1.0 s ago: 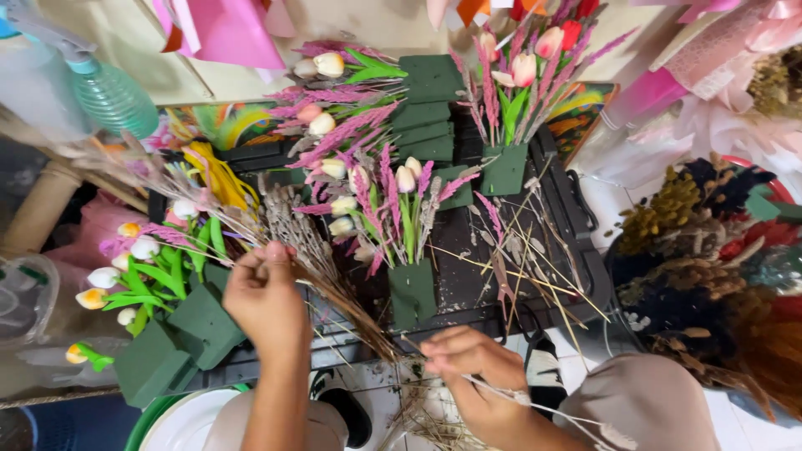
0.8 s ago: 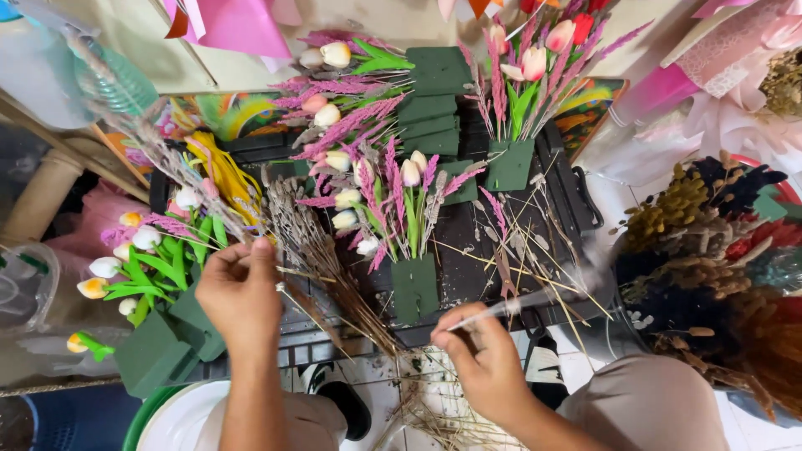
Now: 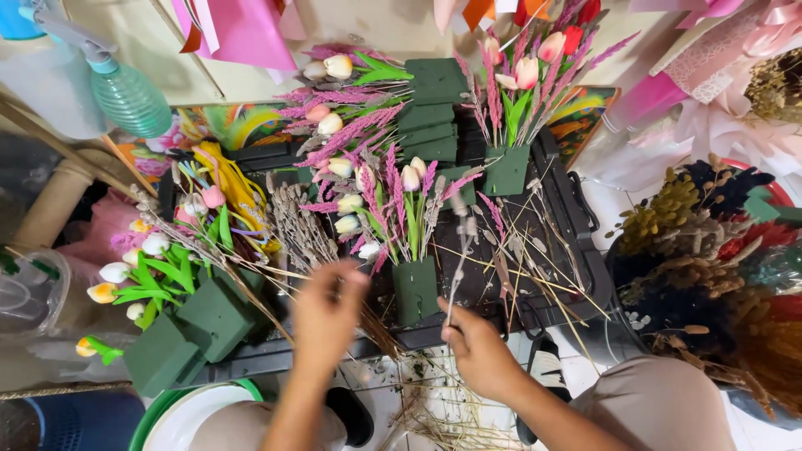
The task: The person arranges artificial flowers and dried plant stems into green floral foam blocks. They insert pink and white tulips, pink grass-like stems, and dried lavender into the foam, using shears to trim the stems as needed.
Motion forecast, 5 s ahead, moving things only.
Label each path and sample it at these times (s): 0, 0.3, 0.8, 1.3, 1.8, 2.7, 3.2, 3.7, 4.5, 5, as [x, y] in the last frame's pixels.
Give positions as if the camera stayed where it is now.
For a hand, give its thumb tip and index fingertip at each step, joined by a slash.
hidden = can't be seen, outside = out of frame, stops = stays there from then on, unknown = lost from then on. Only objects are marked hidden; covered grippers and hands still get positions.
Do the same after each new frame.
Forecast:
green foam block with white tulips and pink stems: [412, 251] [412, 251] [411, 251] [422, 263] [428, 294] [407, 297] [408, 299] stops
single dried lavender stem: [461, 257] [427, 246] [309, 242] [249, 234] [304, 205] [342, 204] [348, 210] [352, 211] [353, 212] [359, 215]
left hand: [362, 273]/[357, 265] [431, 305]/[435, 309] [349, 271]/[357, 275] [285, 255]/[294, 258] [348, 253]/[355, 247] [381, 281]/[354, 241] [372, 298]/[351, 271] [368, 295]/[351, 275] [367, 293]/[356, 282] [362, 289]/[354, 283]
right hand: [445, 337]/[440, 299] [437, 333]/[423, 316] [427, 286]/[438, 269] [444, 304]/[441, 288] [445, 336]/[437, 308] [434, 340]/[433, 312] [434, 337]/[446, 292] [432, 338]/[444, 292] [432, 336]/[437, 301] [433, 336]/[435, 321]

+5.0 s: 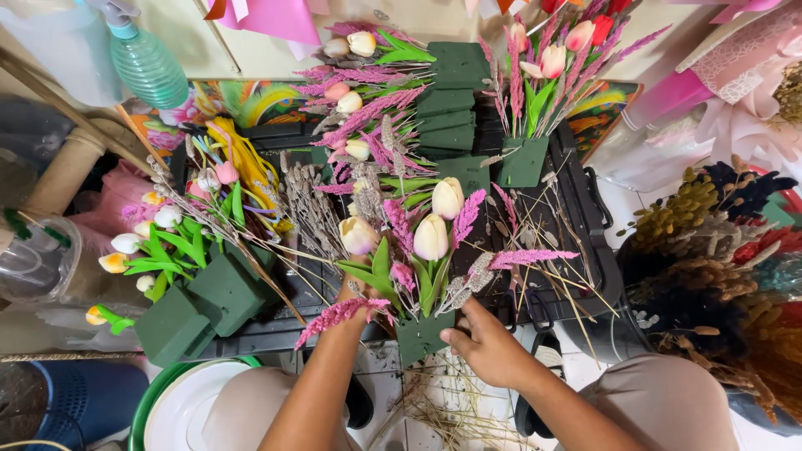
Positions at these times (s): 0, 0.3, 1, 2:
green foam block with white tulips and pink stems: [422, 297] [424, 298] [425, 300] [433, 284]
single dried lavender stem: [371, 204] [371, 207] [373, 210] [254, 253]
left hand: [371, 279]/[363, 273] [368, 277]/[362, 274] [369, 231]/[371, 237] [330, 231]/[326, 237]
right hand: [444, 330]/[445, 314] [444, 331]/[459, 332] [445, 331]/[458, 331] [493, 306]/[499, 288]

